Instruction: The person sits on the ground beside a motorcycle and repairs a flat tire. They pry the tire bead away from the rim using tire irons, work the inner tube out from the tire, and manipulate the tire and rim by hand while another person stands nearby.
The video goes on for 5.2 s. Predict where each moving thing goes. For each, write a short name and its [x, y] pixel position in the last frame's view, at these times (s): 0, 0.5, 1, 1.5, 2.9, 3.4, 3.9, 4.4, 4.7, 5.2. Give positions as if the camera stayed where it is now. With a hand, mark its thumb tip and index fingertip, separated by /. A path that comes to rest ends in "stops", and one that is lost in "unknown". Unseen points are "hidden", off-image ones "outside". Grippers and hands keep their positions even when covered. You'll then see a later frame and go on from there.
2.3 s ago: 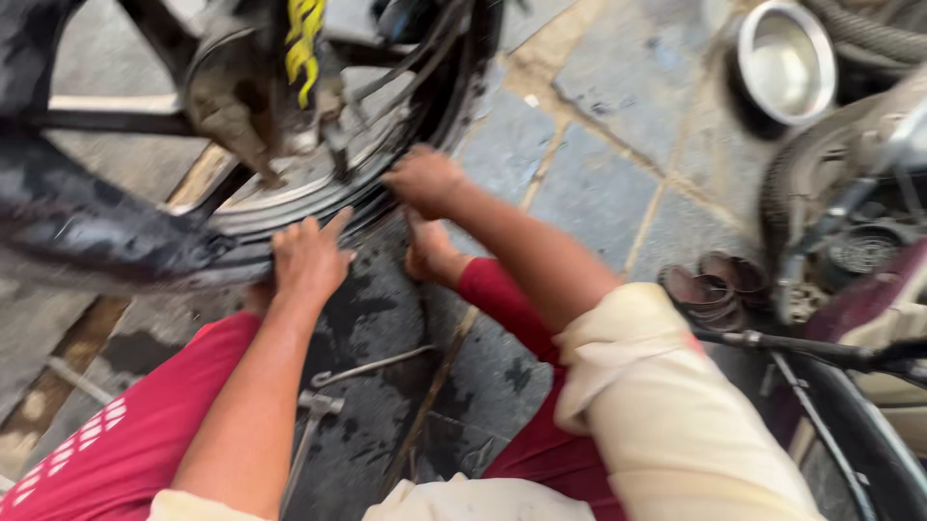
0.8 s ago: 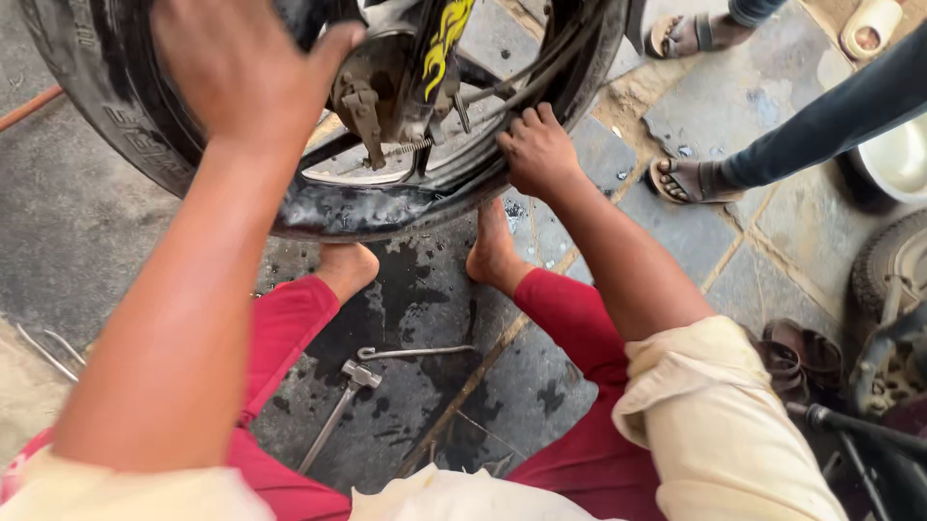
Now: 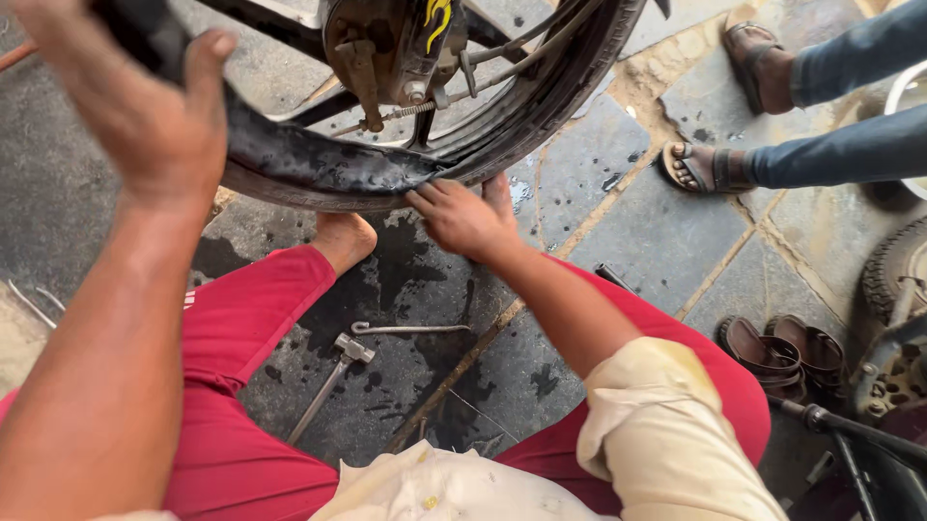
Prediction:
black rubber inner tube: [239, 130] [231, 115] [233, 113] [221, 102] [210, 89] [217, 93] [195, 93] [195, 87] [188, 81] [203, 87]
motorcycle front wheel with black tire: [377, 65] [363, 74] [368, 65] [373, 74] [358, 71] [355, 74] [350, 69] [345, 72] [348, 70] [357, 73]
left hand: [176, 65]/[124, 12] [327, 193]/[330, 145] [353, 204]/[361, 161] [345, 199]/[364, 158] [411, 212]/[413, 191] [458, 198]/[463, 170] [460, 196]/[454, 169] [362, 224]/[364, 207] [362, 221]/[367, 208] [516, 175]/[497, 150]
right hand: [432, 218]/[422, 192] [406, 210]/[407, 180] [400, 222]/[404, 199] [392, 223]/[400, 169] [493, 161]/[493, 152] [492, 166]/[503, 159] [500, 150]/[509, 147] [425, 213]/[429, 190] [419, 211]/[436, 189] [528, 114]/[547, 115]

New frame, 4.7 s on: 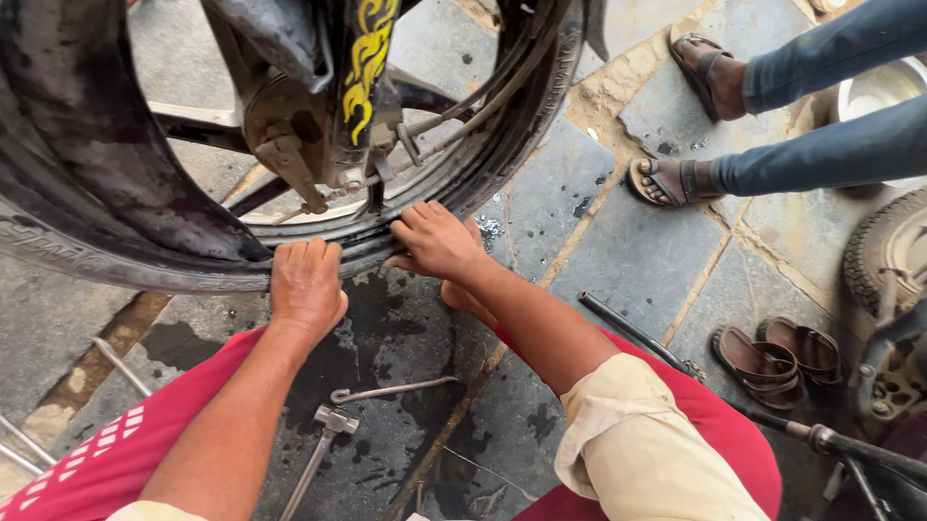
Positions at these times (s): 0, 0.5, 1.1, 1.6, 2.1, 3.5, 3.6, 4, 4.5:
black rubber inner tube: [123, 166] [139, 170] [165, 160] [181, 170] [203, 167] [197, 175] [198, 181] [185, 181] [167, 170]
motorcycle front wheel with black tire: [297, 130] [305, 133] [315, 125] [318, 128] [317, 130] [312, 141] [313, 142] [306, 132] [285, 132]
left hand: [331, 280]/[334, 267] [485, 213]/[462, 191] [326, 266]/[333, 217] [323, 238]/[328, 215] [312, 257]/[323, 250] [434, 251]/[419, 218] [432, 244]/[424, 214] [423, 220]/[426, 210] [429, 237]/[420, 213]
right hand: [390, 262]/[404, 237] [488, 153]/[507, 152] [408, 264]/[398, 226] [394, 271]/[398, 244] [390, 279]/[391, 227] [464, 209]/[466, 198] [461, 209]/[464, 201] [471, 195]/[467, 181] [482, 173]/[486, 164]

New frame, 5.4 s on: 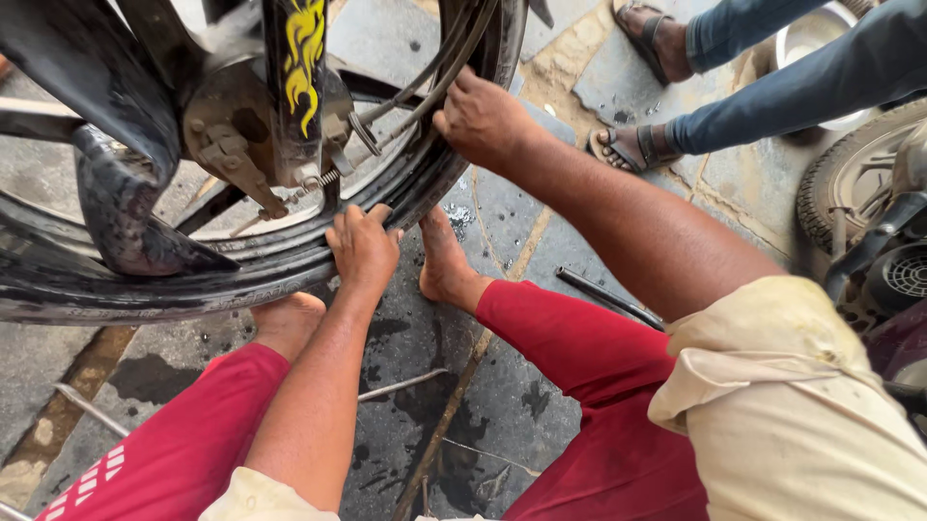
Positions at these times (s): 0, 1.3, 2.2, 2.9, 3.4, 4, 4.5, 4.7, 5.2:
black rubber inner tube: [116, 188] [67, 134] [38, 155] [152, 175] [133, 176] [121, 183] [125, 206] [111, 207] [104, 209]
left hand: [400, 234]/[387, 212] [397, 237]/[387, 211] [246, 301]/[237, 285] [422, 237]/[411, 207] [253, 288]/[272, 248] [270, 266]/[266, 259] [292, 299]/[285, 280] [296, 312]/[286, 284] [360, 256]/[350, 226]
right hand: [454, 129]/[460, 115] [447, 167]/[450, 153] [323, 287]/[329, 246] [448, 152]/[465, 124] [431, 181]/[453, 135] [363, 273]/[369, 242] [367, 269]/[364, 243] [368, 260]/[366, 241] [380, 240]/[370, 226]

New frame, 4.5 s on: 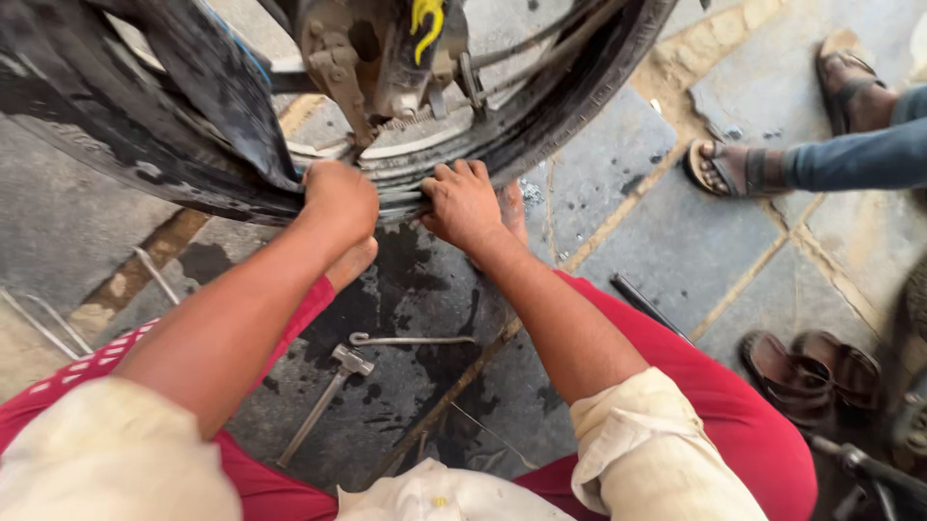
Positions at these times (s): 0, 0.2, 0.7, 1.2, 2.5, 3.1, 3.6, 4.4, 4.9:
black rubber inner tube: [225, 101] [212, 100] [206, 99] [206, 106] [211, 119] [214, 99] [276, 69] [350, 140] [334, 138]
motorcycle front wheel with black tire: [355, 65] [362, 60] [344, 65] [337, 63] [322, 53] [336, 57] [387, 33] [378, 53] [380, 55]
left hand: [347, 230]/[346, 211] [348, 244]/[346, 214] [421, 207]/[419, 175] [455, 203]/[445, 173] [493, 176]/[493, 140] [443, 205]/[441, 175] [262, 218]/[278, 185] [281, 204]/[282, 173] [256, 196]/[265, 161]
right hand: [423, 222]/[428, 195] [427, 212]/[430, 194] [444, 196]/[438, 180] [472, 177]/[477, 168] [523, 131]/[531, 116] [539, 114]/[548, 99] [389, 213]/[413, 183] [432, 217]/[422, 193] [368, 223]/[381, 185]

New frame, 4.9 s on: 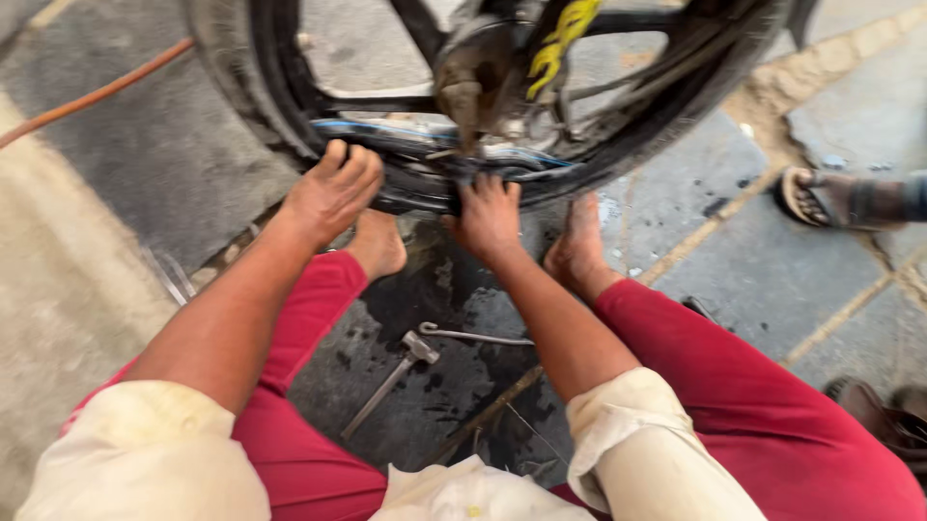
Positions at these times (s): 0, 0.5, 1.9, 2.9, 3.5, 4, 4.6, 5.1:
black rubber inner tube: [427, 145] [442, 146] [489, 169] [517, 173] [521, 172] [513, 179] hidden hidden
motorcycle front wheel with black tire: [478, 72] [487, 73] [481, 71] [498, 59] [502, 46] [497, 61] [483, 81] [476, 77]
left hand: [358, 191]/[369, 162] [369, 191]/[362, 187] [394, 202]/[392, 175] [359, 192]/[359, 176] [367, 186]/[362, 172] [487, 217]/[490, 184] [484, 218]/[485, 198] [479, 206]/[476, 192]
right hand: [446, 224]/[462, 190] [449, 228]/[463, 201] [434, 230]/[461, 165] [446, 246]/[449, 201] [417, 217]/[420, 180] [540, 222]/[537, 166] [543, 208]/[539, 189] [545, 210]/[534, 179]

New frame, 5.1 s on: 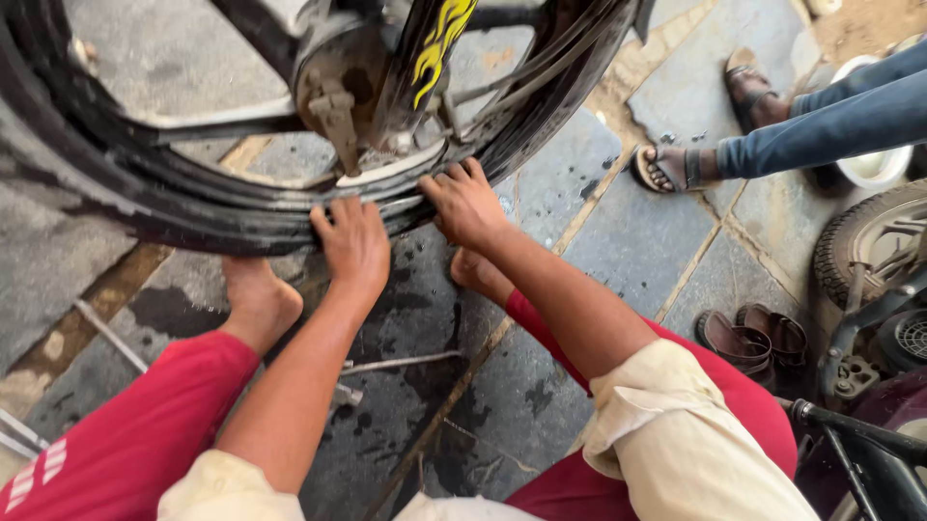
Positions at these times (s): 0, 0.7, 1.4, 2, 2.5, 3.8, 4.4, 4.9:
motorcycle front wheel with black tire: [340, 87] [330, 88] [310, 86] [325, 77] [315, 72] [376, 59] [367, 56] [371, 66]
left hand: [373, 224]/[366, 209] [379, 212]/[378, 214] [450, 208]/[441, 180] [424, 202]/[414, 170] [349, 191]/[347, 173] [161, 181]/outside [145, 119]/outside [125, 112]/outside
right hand: [441, 216]/[424, 187] [433, 198]/[440, 195] [492, 156]/[500, 154] [448, 169]/[455, 162] [374, 221]/[370, 205] [270, 234]/[274, 196] [137, 28]/[138, 12] [124, 20]/[147, 44]

